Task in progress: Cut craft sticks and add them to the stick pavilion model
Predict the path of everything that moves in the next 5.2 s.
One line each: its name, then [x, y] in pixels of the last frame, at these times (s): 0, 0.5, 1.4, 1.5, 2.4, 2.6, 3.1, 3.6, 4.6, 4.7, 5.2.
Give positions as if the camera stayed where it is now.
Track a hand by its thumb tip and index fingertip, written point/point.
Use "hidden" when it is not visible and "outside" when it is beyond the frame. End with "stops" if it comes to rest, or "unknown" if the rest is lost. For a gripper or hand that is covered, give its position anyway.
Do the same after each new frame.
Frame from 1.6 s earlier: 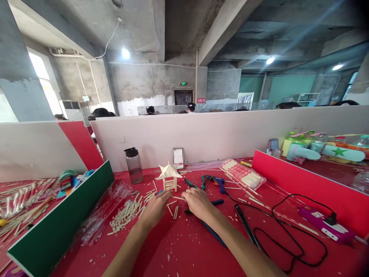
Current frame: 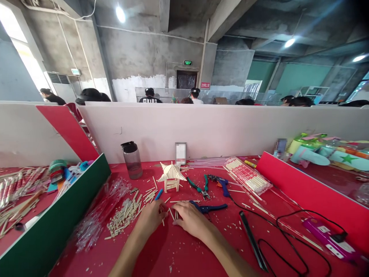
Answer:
long wooden stick: [184, 202] [184, 202] [184, 202] [184, 202] [184, 202] [184, 202] [184, 202] [180, 202] [173, 203] [173, 203] [182, 192]
left hand: [163, 213]/[166, 211] [163, 215]/[168, 208] [163, 214]/[167, 208] [164, 215]/[168, 208] [166, 225]/[170, 201] [166, 226]/[171, 198] [167, 225]/[173, 199] [167, 225]/[171, 198] [169, 205]/[169, 206] [171, 207]/[171, 208] [177, 208]/[174, 205]
right hand: [173, 224]/[170, 211] [177, 221]/[168, 205] [174, 225]/[166, 208] [174, 225]/[165, 209] [175, 224]/[166, 206] [174, 224]/[167, 206] [173, 225]/[167, 208] [185, 201]/[184, 199] [179, 199]/[175, 203] [179, 199]/[175, 203] [180, 201]/[180, 199]

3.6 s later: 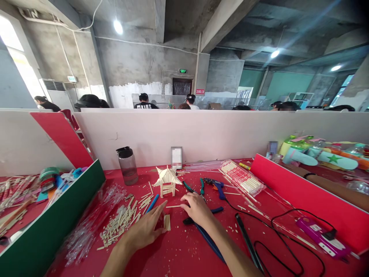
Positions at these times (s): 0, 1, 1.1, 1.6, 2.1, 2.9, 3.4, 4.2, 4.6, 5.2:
long wooden stick: [176, 206] [168, 208] [169, 207] [178, 195] [184, 196] [182, 197] [182, 196] [180, 196] stops
left hand: [163, 231]/[167, 203] [164, 210]/[165, 210] [167, 211]/[167, 213] [173, 212]/[170, 209] [176, 218]/[179, 210] [173, 216]/[178, 211] [173, 215]/[178, 211] [178, 214]/[174, 211] [176, 214]/[175, 217] [178, 215]/[176, 217]
right hand: [182, 205]/[180, 203] [174, 203]/[170, 207] [174, 203]/[171, 207] [175, 204]/[175, 203] [179, 202]/[178, 199] [178, 205]/[178, 202] [178, 204]/[177, 200] [174, 208]/[174, 205] stops

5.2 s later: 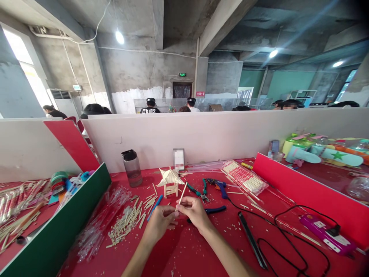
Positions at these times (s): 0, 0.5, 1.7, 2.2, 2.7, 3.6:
blue-handled cutter: [210, 212] [210, 212] [202, 221] [193, 212] [185, 206] [178, 210]
long wooden stick: [182, 197] [181, 197] [173, 197] stops
left hand: [182, 213]/[179, 216] [181, 212]/[178, 216] [176, 209]/[171, 214] unknown
right hand: [176, 206]/[177, 204] [175, 207]/[176, 205] [203, 231]/[202, 207] [199, 218]/[195, 206] [188, 210]/[186, 211] [183, 211]/[186, 222]

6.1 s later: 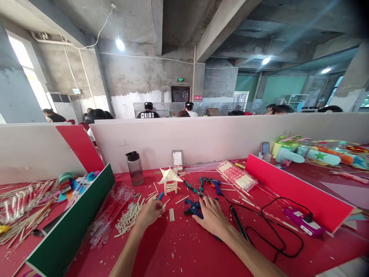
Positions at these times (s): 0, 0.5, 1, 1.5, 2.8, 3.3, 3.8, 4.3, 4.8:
blue-handled cutter: [195, 209] [201, 203] stops
right hand: [194, 215]/[199, 201] [167, 224]/[167, 214] [171, 225]/[167, 209] [171, 222]/[167, 208] [176, 202]/[171, 203] [173, 215]/[174, 217] [175, 210]/[171, 210] [173, 209]/[169, 208] [173, 205]/[170, 205]

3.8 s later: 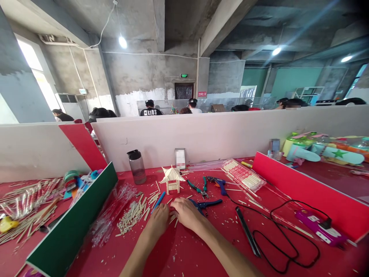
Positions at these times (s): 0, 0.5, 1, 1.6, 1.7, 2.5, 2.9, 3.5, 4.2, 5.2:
left hand: [166, 216]/[171, 212] [160, 220]/[169, 202] [167, 206]/[172, 203] [168, 202]/[170, 201] [169, 202]/[171, 201] [164, 202]/[169, 195] [164, 194]/[167, 187] [167, 195]/[171, 189] [167, 194]/[171, 190] [167, 195]/[170, 192]
right hand: [176, 210]/[172, 210] [174, 209]/[170, 208] [174, 205]/[171, 205] [176, 202]/[174, 203] [175, 202]/[173, 203] [176, 192]/[172, 193] [177, 191]/[173, 191] [176, 191]/[172, 191] [178, 196]/[176, 199] [178, 198]/[175, 198]

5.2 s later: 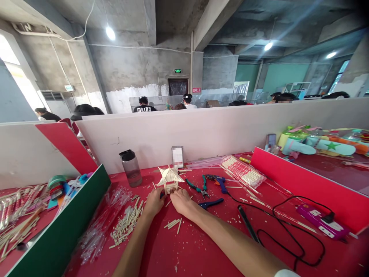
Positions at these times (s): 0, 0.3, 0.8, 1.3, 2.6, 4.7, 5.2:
right hand: [176, 199]/[174, 199] [174, 199]/[172, 199] [174, 198]/[171, 195] [173, 200]/[169, 192] [178, 201]/[174, 199] [172, 222]/[170, 224] [172, 219]/[170, 221]

